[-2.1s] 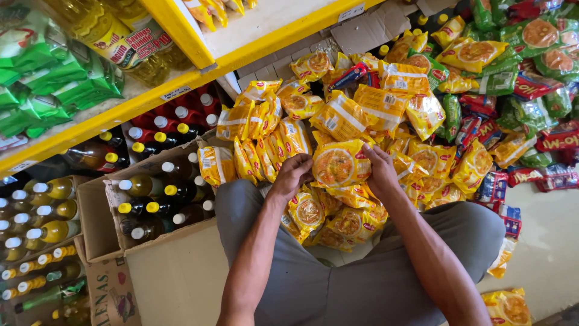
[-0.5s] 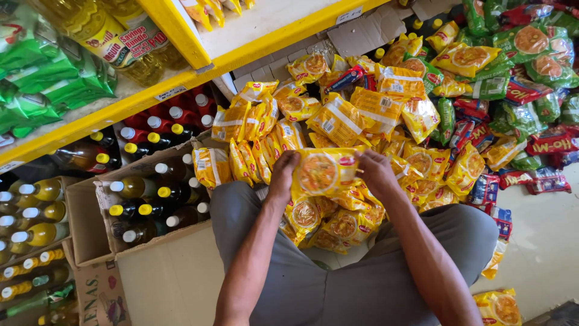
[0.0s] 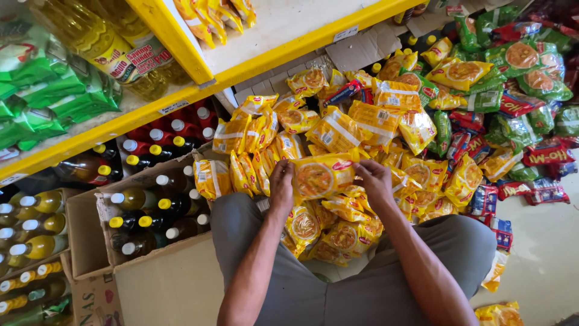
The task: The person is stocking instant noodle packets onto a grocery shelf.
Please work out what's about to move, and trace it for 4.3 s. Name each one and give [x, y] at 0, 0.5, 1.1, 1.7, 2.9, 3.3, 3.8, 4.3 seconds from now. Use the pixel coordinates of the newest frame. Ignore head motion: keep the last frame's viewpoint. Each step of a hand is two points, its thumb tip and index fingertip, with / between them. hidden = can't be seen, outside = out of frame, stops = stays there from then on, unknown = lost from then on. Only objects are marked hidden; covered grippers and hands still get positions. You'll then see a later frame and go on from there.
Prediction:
yellow instant noodle packet: [324, 176] [313, 173] [323, 162] [332, 151] outside outside outside [269, 3]
left hand: [290, 164]/[293, 164] [278, 161]/[281, 159] [282, 161]/[286, 158] [309, 162]/[299, 146] [283, 13]/[275, 17] [275, 18]/[271, 15] [270, 22]/[267, 25] [258, 57]/[227, 51]
right hand: [355, 165]/[352, 165] [344, 176]/[344, 175] [355, 165]/[356, 165] [368, 153]/[372, 151] [287, 35]/[285, 12] [281, 31]/[282, 18] [277, 35]/[278, 18] [265, 47]/outside

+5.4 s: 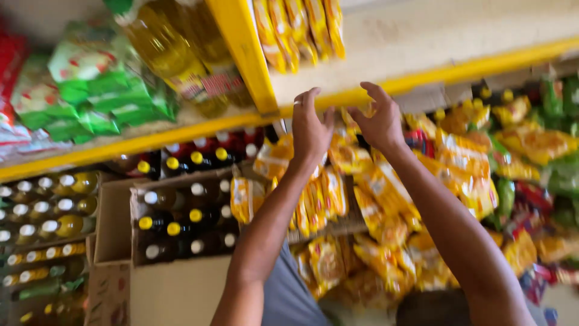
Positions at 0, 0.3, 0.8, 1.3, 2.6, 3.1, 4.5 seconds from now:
yellow instant noodle packet: [333, 193] [333, 193] [345, 172] [363, 190] [383, 212] [377, 201] [383, 203]
left hand: [330, 107]/[315, 87] [338, 155]/[328, 144] [332, 177]/[325, 174] [333, 176]/[324, 167] [331, 179]/[333, 183] [319, 173]/[322, 172] [326, 179]/[325, 175]
right hand: [349, 109]/[362, 84] [351, 169]/[363, 149] [335, 191]/[338, 174] [371, 178]/[368, 176] [390, 201]/[387, 200] [387, 207]/[389, 189] [392, 204]/[390, 202]

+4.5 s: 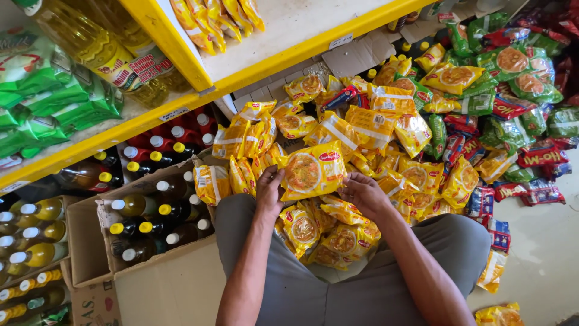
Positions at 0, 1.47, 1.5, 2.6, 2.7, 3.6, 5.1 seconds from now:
yellow instant noodle packet: [312, 171] [326, 172] [327, 172] [328, 162] [328, 163] [311, 172] [272, 4]
left hand: [282, 171]/[280, 167] [296, 177]/[297, 185] [297, 177]/[298, 185] [296, 173]/[291, 185] [296, 173]/[290, 186] [296, 165]/[301, 157] [286, 60]/[276, 35]
right hand: [347, 179]/[345, 178] [359, 166]/[351, 163] [359, 166]/[352, 163] [364, 163]/[359, 158] [363, 164]/[358, 159] [331, 191]/[324, 180] [291, 48]/[290, 20]

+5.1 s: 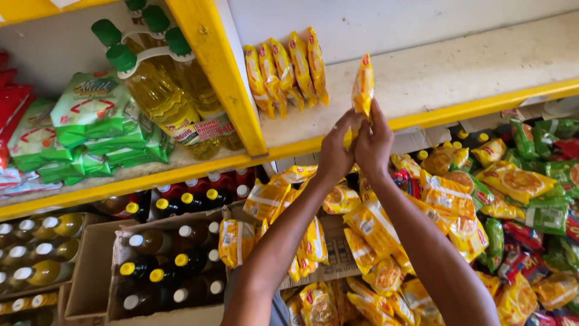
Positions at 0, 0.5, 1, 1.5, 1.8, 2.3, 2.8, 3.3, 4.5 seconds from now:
yellow instant noodle packet: [364, 87] [339, 72] [338, 64] [335, 66] [334, 67] [333, 87] [333, 87] hidden hidden
yellow instant noodle packet: [316, 241] [316, 241] [316, 241] [316, 241] [316, 241] [316, 241] [316, 241] [318, 214] [372, 244]
left hand: [360, 135]/[357, 111] [350, 121]/[350, 100] [338, 110]/[330, 97] [332, 110]/[318, 95] [333, 111]/[320, 96] [327, 114]/[319, 106] [322, 195]/[318, 191] [323, 222]/[318, 221] [349, 223]/[343, 229]
right hand: [366, 124]/[372, 99] [355, 105]/[351, 83] [345, 96]/[347, 69] [329, 104]/[341, 66] [329, 104]/[341, 67] [331, 116]/[355, 82] [327, 209]/[332, 193] [320, 234]/[318, 218] [402, 230]/[398, 228]

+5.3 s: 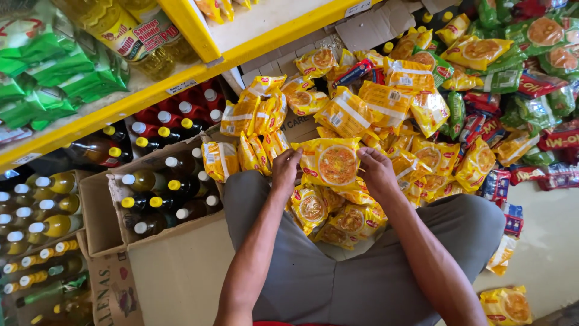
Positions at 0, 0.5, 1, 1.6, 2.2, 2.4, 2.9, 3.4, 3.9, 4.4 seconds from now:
yellow instant noodle packet: [329, 162] [327, 161] [337, 162] [341, 158] [329, 152] [325, 159] [324, 156] [322, 154] [338, 154] [339, 128]
left hand: [300, 150]/[301, 159] [297, 149]/[300, 154] [312, 161]/[308, 154] [317, 173]/[318, 168] [305, 158]/[307, 154] [308, 160]/[313, 153] [300, 152]/[308, 150] [302, 154]/[305, 148] [308, 157]/[298, 136] [307, 124]/[307, 115]
right hand: [361, 151]/[359, 151] [362, 150]/[360, 153] [371, 147]/[370, 149] [377, 148]/[373, 145] [356, 158]/[362, 155] [353, 160]/[356, 159] [356, 156]/[356, 144] [357, 170]/[341, 146] [352, 166]/[350, 161] [348, 146]/[350, 135]

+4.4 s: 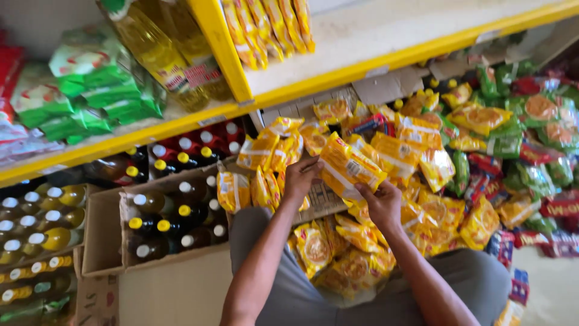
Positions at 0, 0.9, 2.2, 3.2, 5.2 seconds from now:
yellow instant noodle packet: [350, 168] [333, 34] [316, 20] [313, 26] hidden
left hand: [321, 164]/[320, 156] [337, 57]/[332, 43] [304, 67]/[289, 57] [284, 74]/[263, 67] [310, 198]/[317, 183]
right hand: [357, 185]/[359, 176] [334, 60]/[344, 48] [318, 46]/[323, 19] [308, 71]/[345, 28] outside/[473, 311]

